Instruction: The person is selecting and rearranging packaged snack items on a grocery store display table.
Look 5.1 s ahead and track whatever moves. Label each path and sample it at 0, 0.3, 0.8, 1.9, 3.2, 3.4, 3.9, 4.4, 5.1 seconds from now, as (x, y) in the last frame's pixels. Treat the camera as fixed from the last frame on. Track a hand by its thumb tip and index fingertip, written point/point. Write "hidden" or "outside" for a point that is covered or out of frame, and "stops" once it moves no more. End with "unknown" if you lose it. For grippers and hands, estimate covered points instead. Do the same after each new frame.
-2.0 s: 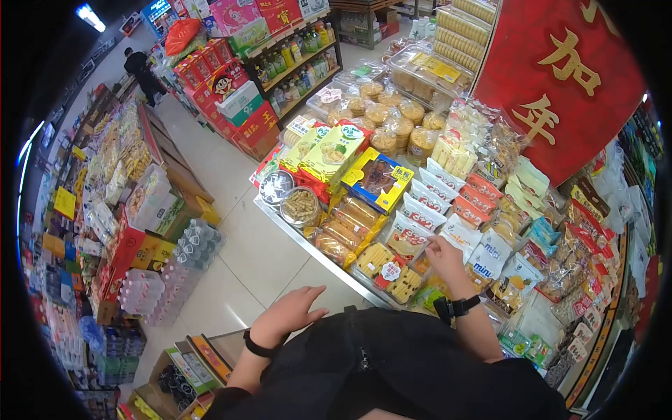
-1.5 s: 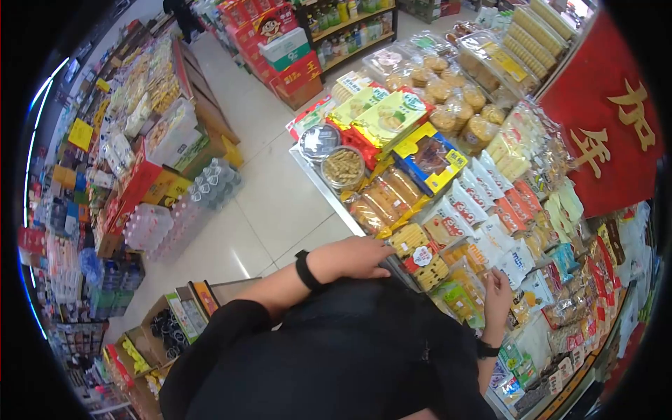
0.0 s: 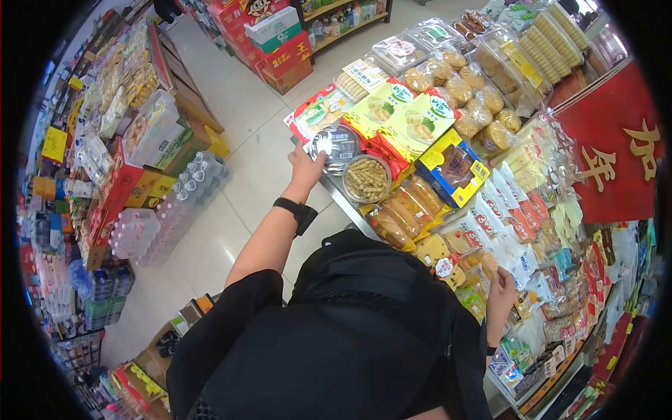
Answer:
left hand: (323, 154)/(305, 148) (343, 176)/(328, 159) (354, 187)/(339, 170) (406, 181)/(406, 151) (414, 203)/(430, 188) (410, 237)/(432, 214) (401, 246)/(429, 214) (395, 245)/(430, 219) (396, 244)/(421, 223)
right hand: (495, 276)/(500, 269) (497, 280)/(502, 273) (495, 281)/(500, 274) (486, 295)/(491, 289) (486, 299)/(490, 293) (484, 294)/(489, 288) (484, 307)/(489, 302) (474, 319)/(477, 311) (475, 314)/(479, 307)

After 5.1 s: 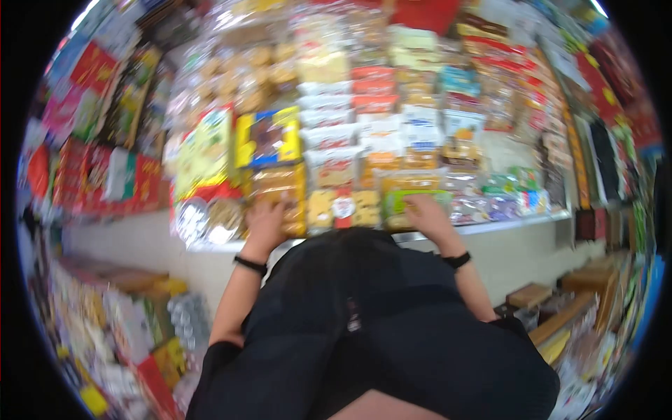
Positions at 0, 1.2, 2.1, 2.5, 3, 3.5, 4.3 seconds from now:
yellow-edged bread packs: (279, 215) (315, 176) (424, 193) (427, 189) (441, 180) (433, 155) (402, 256)
yellow-edged bread packs: (277, 181) (277, 181) (284, 191) (285, 195) (279, 191) (215, 274) (310, 362)
left hand: (290, 233)/(287, 201) (305, 204)/(285, 170) (286, 204)/(275, 173) (285, 206)/(284, 185) (279, 203)/(274, 175) (197, 291)/(194, 265) (298, 382)/(291, 356)
right hand: (409, 210)/(408, 201) (365, 220)/(369, 168) (439, 190)/(431, 177) (441, 188)/(434, 175) (460, 180)/(448, 169) (451, 150)/(435, 143) (417, 252)/(400, 233)

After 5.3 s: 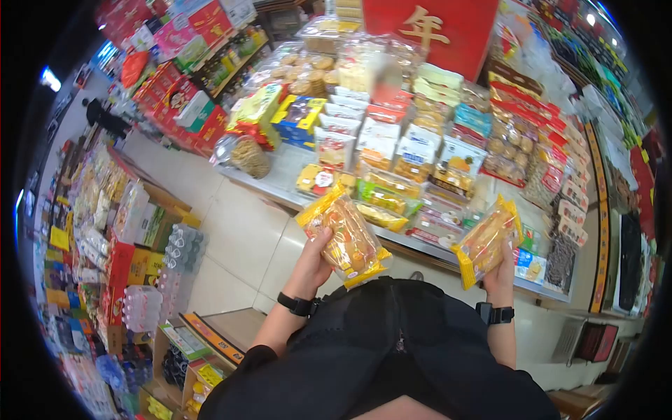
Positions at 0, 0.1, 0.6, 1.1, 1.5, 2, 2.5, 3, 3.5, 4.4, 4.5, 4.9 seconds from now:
yellow-edged bread packs: (488, 240) (511, 239) (563, 259) (565, 276) (568, 263) (546, 185) (515, 158) (506, 169) (498, 175) stops
yellow-edged bread packs: (343, 237) (365, 228) (472, 197) (507, 192) (491, 201) (492, 208) (490, 209) (496, 209) (496, 204) (492, 200) stops
left hand: (325, 228)/(334, 218) (354, 218)/(361, 207) (499, 183)/(490, 175) (520, 203)/(520, 183) (495, 208)/(509, 187) (501, 216)/(507, 196) (500, 216)/(506, 196) (500, 215)/(507, 195) (501, 211)/(508, 188) (485, 218)/(497, 204) (473, 225)/(482, 211) (446, 231)/(454, 217)
right hand: (506, 239)/(496, 227) (525, 239)/(518, 227) (571, 268)/(566, 257) (571, 287)/(566, 276) (574, 273)/(568, 265) (552, 186)/(548, 181) (520, 162)/(517, 157) (521, 174)/(527, 175) (508, 182)/(514, 172) (557, 242)/(561, 235) (563, 248)/(567, 244) (537, 246)/(546, 240)

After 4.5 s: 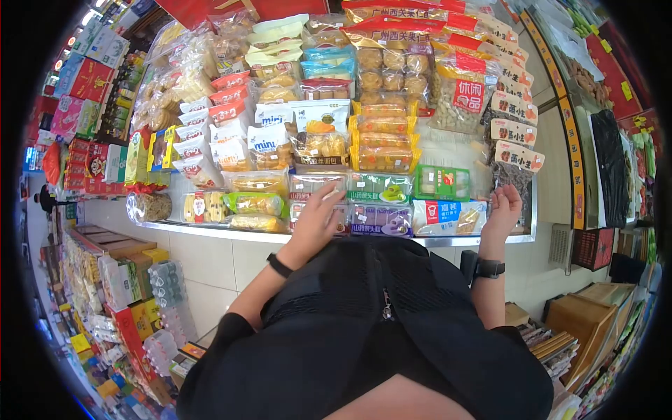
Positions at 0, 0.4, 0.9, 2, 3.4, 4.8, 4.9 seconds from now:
left hand: (337, 214)/(343, 193) (305, 231)/(306, 215) (304, 234)/(304, 218) (168, 193)/(166, 195) (172, 169)/(178, 168) (162, 158)/(170, 154) (161, 158)/(170, 154)
right hand: (501, 194)/(508, 185) (467, 190)/(480, 176) (463, 191)/(476, 178) (341, 159)/(352, 133) (308, 178)/(326, 154) (214, 152)/(218, 131) (180, 149)/(182, 133)

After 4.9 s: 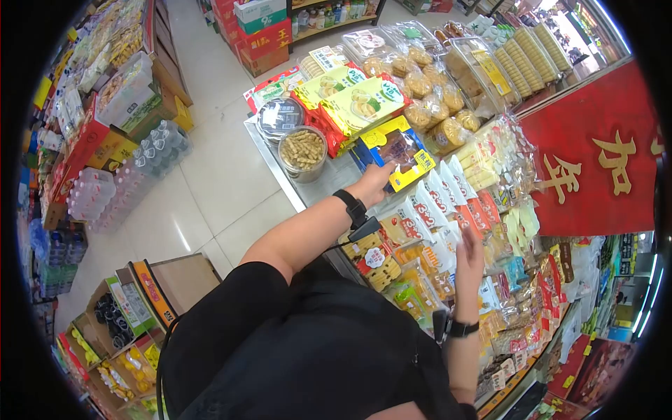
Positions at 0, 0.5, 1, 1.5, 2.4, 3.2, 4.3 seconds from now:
blue and yellow snack boxes: (397, 153) (396, 152) (393, 156) (390, 155) (378, 162) (376, 163) (380, 167)
left hand: (394, 162)/(395, 165) (388, 158)/(389, 158) (389, 159)/(377, 163) (382, 161)/(371, 162) (371, 164)/(361, 167) (367, 168)/(358, 169) (363, 181)/(355, 180)
right hand: (459, 244)/(469, 228) (413, 137)/(414, 151) (403, 144)/(406, 158) (398, 141)/(398, 156) (386, 149)/(389, 161) (392, 145)/(403, 145) (460, 321)/(475, 305)

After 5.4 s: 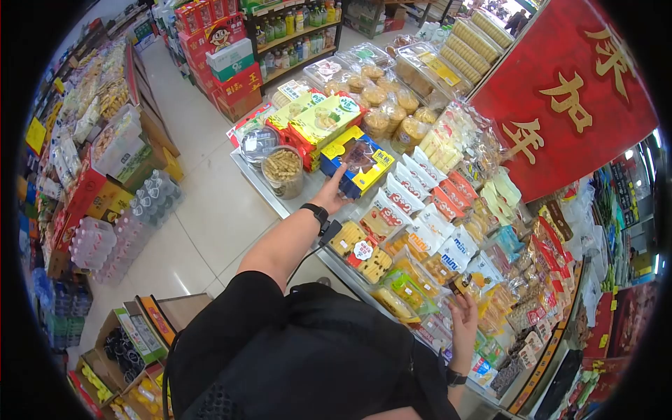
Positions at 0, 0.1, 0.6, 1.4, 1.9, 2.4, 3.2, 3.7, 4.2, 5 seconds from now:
left hand: (344, 165)/(344, 170) (343, 165)/(343, 171) (298, 224)/(301, 220) (351, 165)/(343, 167) (357, 159)/(346, 161) (347, 189)/(341, 189) (280, 331)/(280, 336) (311, 328)/(309, 326) (291, 337)/(288, 338) (286, 322)/(282, 322)
right hand: (455, 309)/(467, 292) (456, 311)/(468, 294) (447, 300)/(454, 282) (467, 351)/(478, 338) (462, 326)/(472, 312) (464, 329)/(472, 314) (448, 360)/(454, 345) (456, 379)/(464, 365) (456, 382)/(465, 368) (448, 381)/(457, 369)

